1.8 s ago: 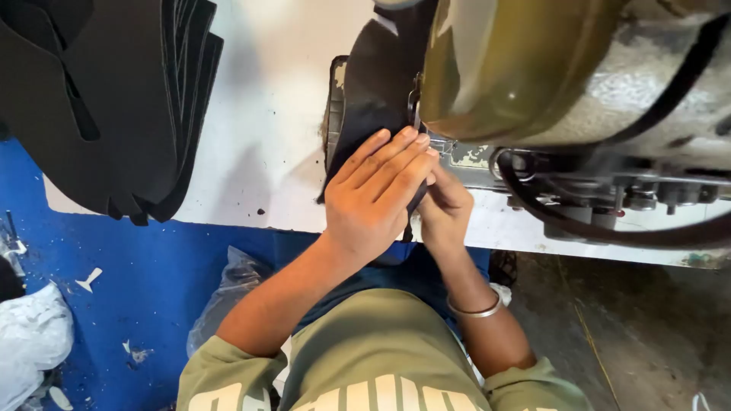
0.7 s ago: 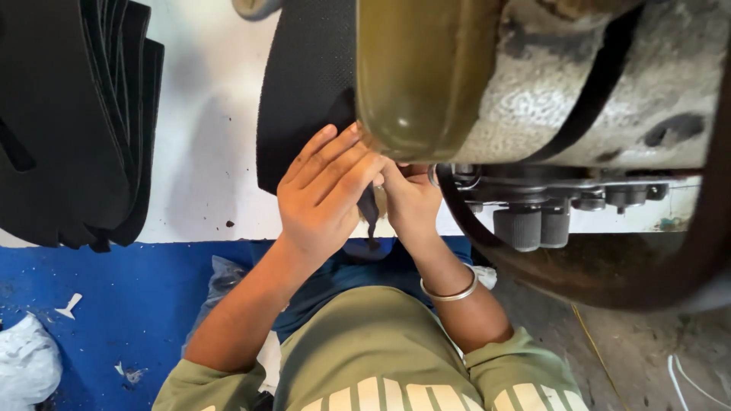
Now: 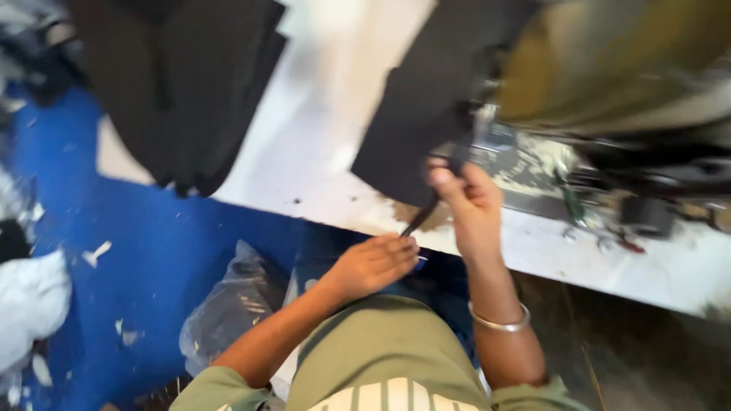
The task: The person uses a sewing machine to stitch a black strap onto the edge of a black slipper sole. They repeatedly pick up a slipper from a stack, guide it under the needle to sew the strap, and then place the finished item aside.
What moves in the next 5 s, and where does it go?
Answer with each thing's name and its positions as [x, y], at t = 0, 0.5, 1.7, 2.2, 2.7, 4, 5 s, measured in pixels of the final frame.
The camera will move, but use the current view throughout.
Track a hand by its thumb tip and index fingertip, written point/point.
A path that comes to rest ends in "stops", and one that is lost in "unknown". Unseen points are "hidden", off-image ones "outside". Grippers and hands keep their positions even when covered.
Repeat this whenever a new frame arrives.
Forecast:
black slipper cutout: [171, 80] [171, 80] [352, 189] [275, 236] [411, 136] [423, 114] [443, 142]
long black strap: [434, 200] [456, 175] [448, 196] [454, 212] [452, 216] [428, 246] [420, 250]
left hand: [398, 267]/[412, 257] [208, 97]/[72, 65] [373, 217]/[364, 194] [319, 250]/[291, 212] [433, 189]/[424, 155] [451, 173]/[460, 145] [458, 192]/[466, 179]
right hand: [441, 175]/[432, 164] [442, 200]/[430, 198] [434, 247]/[422, 229] [446, 279]/[429, 257] [446, 280]/[424, 260] [413, 282]/[398, 264] [482, 225]/[500, 194]

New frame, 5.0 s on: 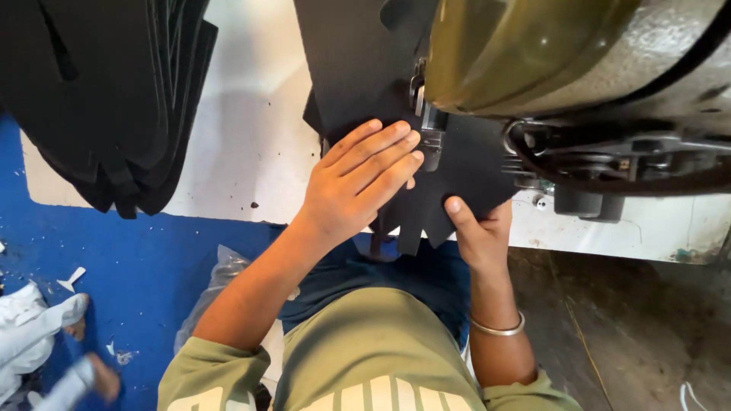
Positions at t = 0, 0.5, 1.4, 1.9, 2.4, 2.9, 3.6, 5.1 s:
black slipper cutout: [394, 114] [387, 110] [386, 101] [388, 116] [381, 103] [377, 92] [368, 93] [286, 156]
long black strap: [377, 237] [401, 223] [418, 205] [408, 220] [395, 211] [415, 210] [398, 210] [388, 214]
left hand: [412, 170]/[417, 154] [420, 167]/[424, 145] [423, 158]/[427, 136] [430, 168]/[434, 141] [412, 171]/[418, 144] [418, 164]/[422, 142] [411, 169]/[419, 143] [387, 169]/[394, 159]
right hand: [450, 199]/[466, 164] [459, 183]/[464, 163] [418, 187]/[425, 156] [357, 191]/[362, 157] [440, 227]/[433, 216] [438, 165]/[442, 149] [409, 191]/[417, 163] [417, 170]/[410, 163]

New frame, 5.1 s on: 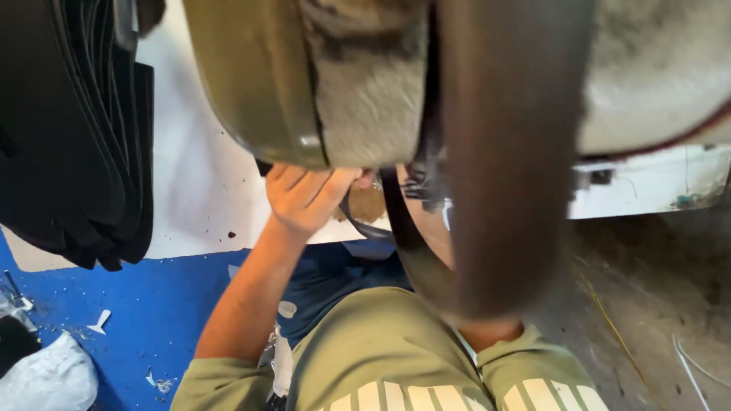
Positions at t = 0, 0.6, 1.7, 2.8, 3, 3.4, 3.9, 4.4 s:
black slipper cutout: [264, 168] outside stops
black slipper cutout: [48, 131] [48, 131] [48, 131] [48, 131] [48, 131] [4, 85] outside outside
long black strap: [354, 217] [378, 172] [407, 268] [339, 152] [325, 137] [336, 121] [327, 133] [328, 140]
left hand: [348, 171]/[349, 162] [366, 282]/[370, 271] [380, 343]/[369, 321] [317, 263]/[321, 242] outside outside outside outside
right hand: [383, 165]/[376, 159] [375, 190]/[356, 184] [437, 379]/[417, 365] [332, 133]/[316, 129] [326, 157]/[313, 154] [338, 157]/[326, 161] [329, 172]/[318, 173] [330, 187]/[315, 180]

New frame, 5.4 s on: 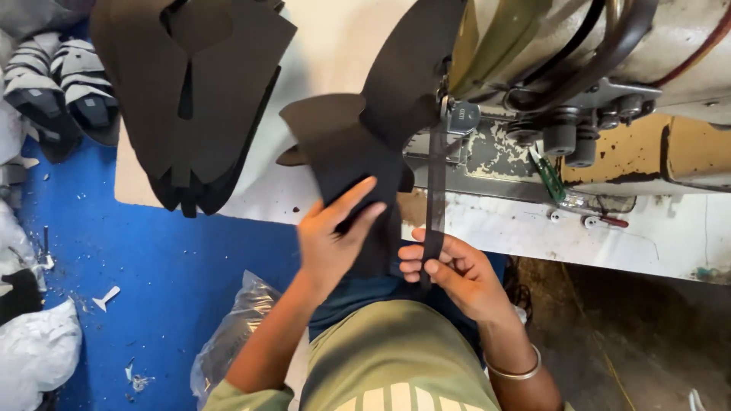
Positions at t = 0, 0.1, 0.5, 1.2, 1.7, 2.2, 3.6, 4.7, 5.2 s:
black slipper cutout: [348, 177] [369, 156] [384, 148] [382, 140] [379, 131] [389, 133] [401, 147] [367, 153] [368, 147]
long black strap: [435, 200] [435, 206] [433, 213] [416, 209] [410, 212] [417, 237] [425, 210] [448, 206] [429, 204]
left hand: [379, 205]/[368, 179] [402, 195]/[393, 167] [411, 182]/[406, 147] [409, 178]/[401, 142] [410, 161]/[399, 122] [429, 183]/[440, 165] [435, 175]/[439, 156] [440, 187]/[462, 162] [434, 181]/[446, 167]
right hand: [431, 263]/[418, 236] [433, 271]/[418, 240] [426, 280]/[412, 248] [405, 274]/[391, 244] [397, 271]/[382, 247] [486, 236]/[478, 242] [461, 195]/[469, 176] [417, 219]/[425, 199] [386, 222]/[391, 203]

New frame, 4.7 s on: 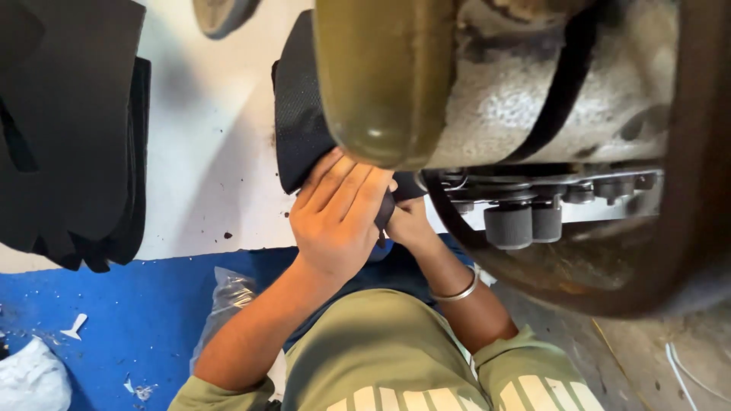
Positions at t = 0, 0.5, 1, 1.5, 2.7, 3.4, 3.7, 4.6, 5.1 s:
black slipper cutout: [308, 120] [308, 112] [275, 117] [317, 105] [314, 102] [294, 80] [314, 71] [297, 59] [297, 59]
long black strap: [385, 213] [363, 216] [352, 234] [366, 235] [360, 221] [356, 209] [358, 216] [382, 187] [331, 192]
left hand: [372, 188]/[388, 157] [363, 183]/[372, 164] [359, 191]/[358, 179] [367, 179]/[373, 159] [371, 176]/[374, 154] [366, 159]/[365, 150] [376, 164]/[378, 147] [337, 273]/[351, 264] [332, 263]/[338, 260]
right hand: [373, 198]/[378, 172] [340, 211]/[340, 188] [374, 264]/[360, 251] [394, 161]/[402, 136] [376, 179]/[386, 151] [419, 147]/[413, 144] [453, 104]/[441, 111] [373, 259]/[362, 249] [354, 201]/[331, 182]

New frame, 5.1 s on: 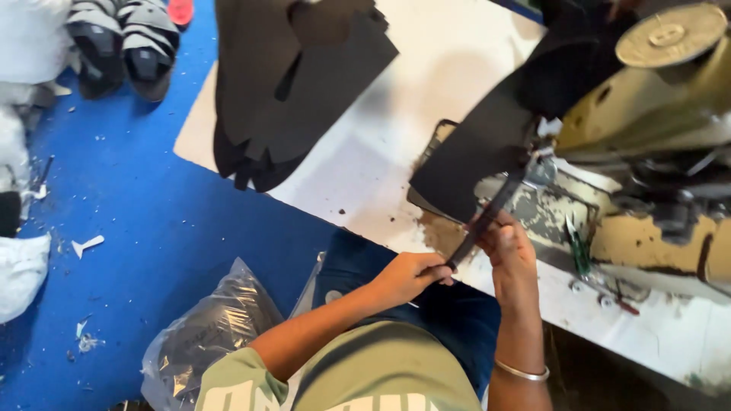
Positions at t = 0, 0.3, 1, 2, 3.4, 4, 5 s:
black slipper cutout: [295, 74] [295, 74] [295, 107] [485, 176] [488, 162] [500, 184] [492, 178]
long black strap: [485, 219] [504, 203] [498, 197] [506, 250] [500, 262] [507, 263] [507, 256]
left hand: [447, 272]/[446, 275] [355, 120]/[312, 75] [284, 142]/[208, 92] [505, 223]/[508, 187] [515, 226]/[540, 211] [519, 225]/[535, 215] [532, 223]/[544, 211]
right hand: [512, 230]/[490, 212] [495, 221]/[480, 215] [487, 227]/[468, 224] [497, 300]/[473, 291] [500, 287]/[482, 279] [522, 269]/[537, 247] [527, 248]/[527, 232]

